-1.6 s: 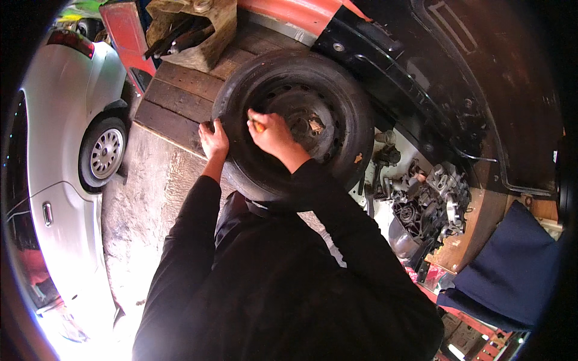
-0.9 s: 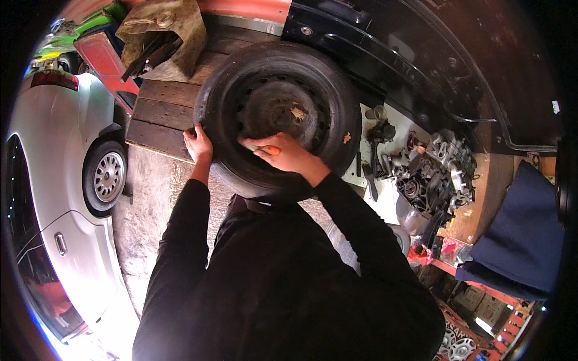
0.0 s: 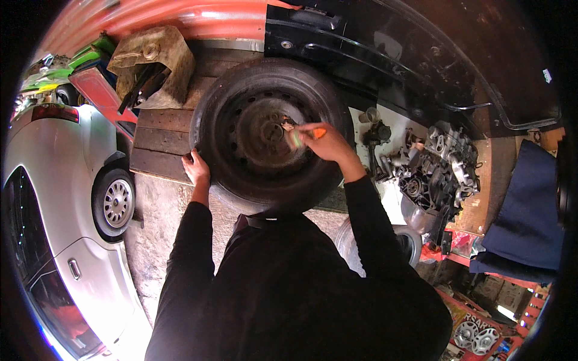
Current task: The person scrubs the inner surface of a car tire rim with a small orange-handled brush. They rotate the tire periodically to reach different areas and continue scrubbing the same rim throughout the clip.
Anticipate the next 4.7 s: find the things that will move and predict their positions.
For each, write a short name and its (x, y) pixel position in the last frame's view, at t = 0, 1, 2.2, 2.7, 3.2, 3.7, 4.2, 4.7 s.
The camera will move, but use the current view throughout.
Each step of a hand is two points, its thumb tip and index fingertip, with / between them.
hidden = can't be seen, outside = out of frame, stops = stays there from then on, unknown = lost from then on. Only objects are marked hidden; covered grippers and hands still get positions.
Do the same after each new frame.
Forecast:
orange-handled brush: (305, 135) (298, 135) (291, 122) (291, 123) (303, 127) (303, 131) (295, 137) (295, 134)
right hand: (300, 136)/(296, 129) (291, 134)/(290, 124) (287, 123)/(286, 115) (284, 124)/(284, 118) (300, 125)/(301, 119) (297, 129)/(301, 124) (288, 133)/(290, 131) (295, 128)/(291, 126)

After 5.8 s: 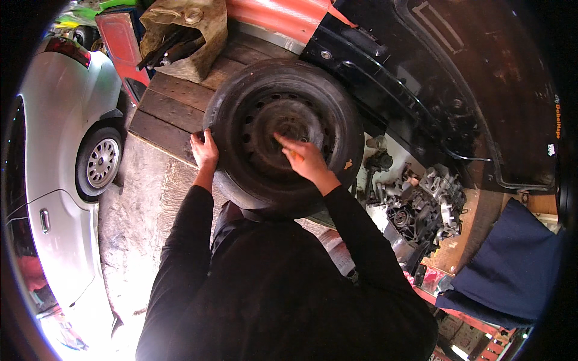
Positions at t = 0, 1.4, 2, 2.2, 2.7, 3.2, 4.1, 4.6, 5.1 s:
orange-handled brush: (289, 149) (305, 130) (317, 130) (305, 132) (297, 126) (295, 122) (297, 113) (303, 114) (305, 121)
right hand: (286, 148)/(281, 132) (304, 125)/(301, 120) (311, 129)/(312, 122) (301, 131)/(301, 125) (293, 126)/(286, 122) (294, 124)/(288, 120) (296, 120)/(289, 115) (300, 119)/(295, 113) (302, 121)/(297, 116)

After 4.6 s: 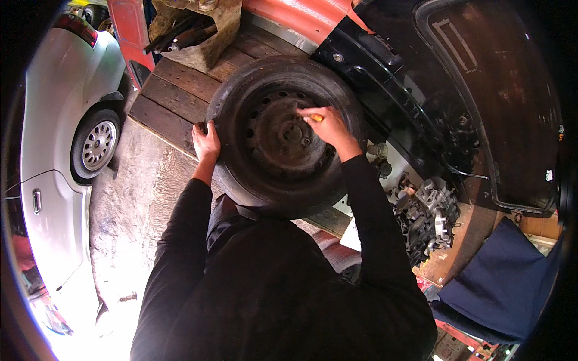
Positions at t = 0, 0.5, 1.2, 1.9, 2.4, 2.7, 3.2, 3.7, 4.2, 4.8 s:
orange-handled brush: (311, 116) (312, 123) (318, 142) (329, 138) (328, 139) (303, 143) (299, 142) (298, 128) (294, 130) (304, 150)
right hand: (307, 120)/(303, 113) (309, 122)/(304, 117) (314, 137)/(315, 137) (325, 134)/(323, 134) (323, 134)/(323, 132) (301, 144)/(300, 141) (295, 141)/(295, 137) (290, 123)/(290, 121) (290, 126)/(290, 124) (305, 151)/(301, 147)

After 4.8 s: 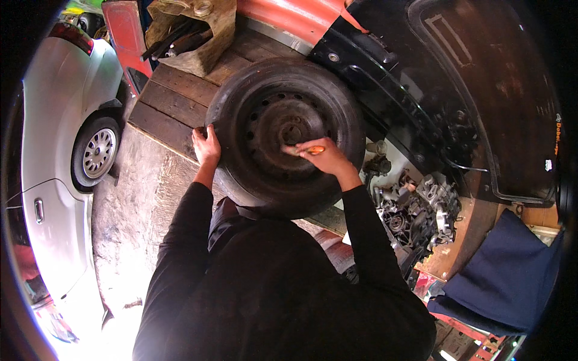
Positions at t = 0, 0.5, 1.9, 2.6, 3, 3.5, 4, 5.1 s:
orange-handled brush: (304, 150) (324, 138) (299, 126) (292, 134) (285, 137) (311, 142) (314, 145) (302, 150)
right hand: (305, 151)/(301, 147) (319, 137)/(316, 133) (293, 131)/(288, 130) (287, 136)/(282, 136) (282, 139)/(280, 137) (302, 144)/(301, 140) stops

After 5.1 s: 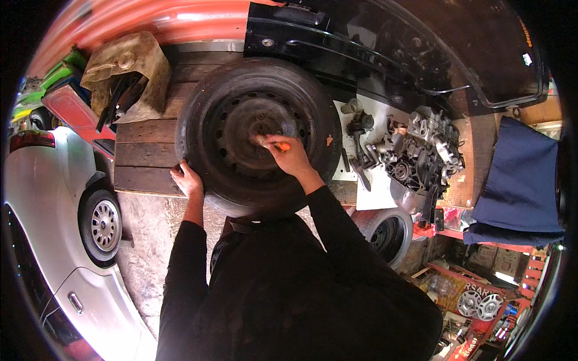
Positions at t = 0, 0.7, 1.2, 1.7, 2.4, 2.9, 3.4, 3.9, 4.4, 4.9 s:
orange-handled brush: (274, 143) (307, 108) (305, 121) (300, 110) (280, 83) (237, 121) (287, 86) (246, 96) (221, 144) (214, 152)
right hand: (273, 138)/(271, 135) (303, 105)/(308, 105) (302, 120)/(304, 117) (297, 111)/(303, 110) (280, 88)/(283, 83) (234, 123)/(229, 122) (283, 88)/(287, 84) (245, 101)/(241, 100) (221, 141)/(219, 144) (215, 148)/(216, 150)

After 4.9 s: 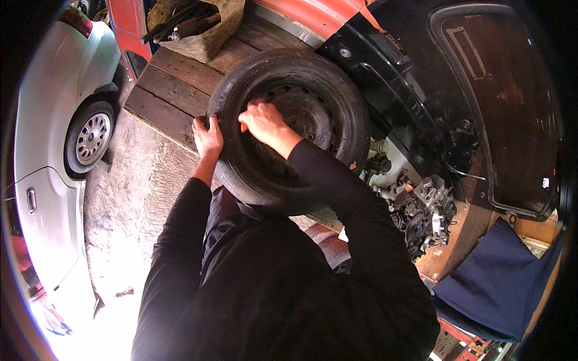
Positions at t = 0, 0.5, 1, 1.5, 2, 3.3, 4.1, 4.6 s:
orange-handled brush: (246, 123) (266, 114) (270, 127) (276, 149) (307, 157) (342, 117) (336, 136) (345, 107)
car tire on black steel rim: (289, 129) (289, 130) (289, 131) (285, 128) (276, 127) (274, 130) (286, 128) (287, 130)
left hand: (214, 114)/(203, 117) (214, 114)/(203, 117) (212, 113)/(202, 117) (203, 111)/(196, 115) (192, 108)/(184, 112) (198, 127)/(182, 129) (193, 128)/(194, 127) (202, 130)/(202, 128)
right hand: (249, 120)/(248, 122) (254, 110)/(252, 107) (262, 129)/(259, 126) (273, 155)/(267, 150) (303, 166)/(297, 159) (339, 119)/(338, 117) (336, 134)/(339, 135) (340, 110)/(339, 103)

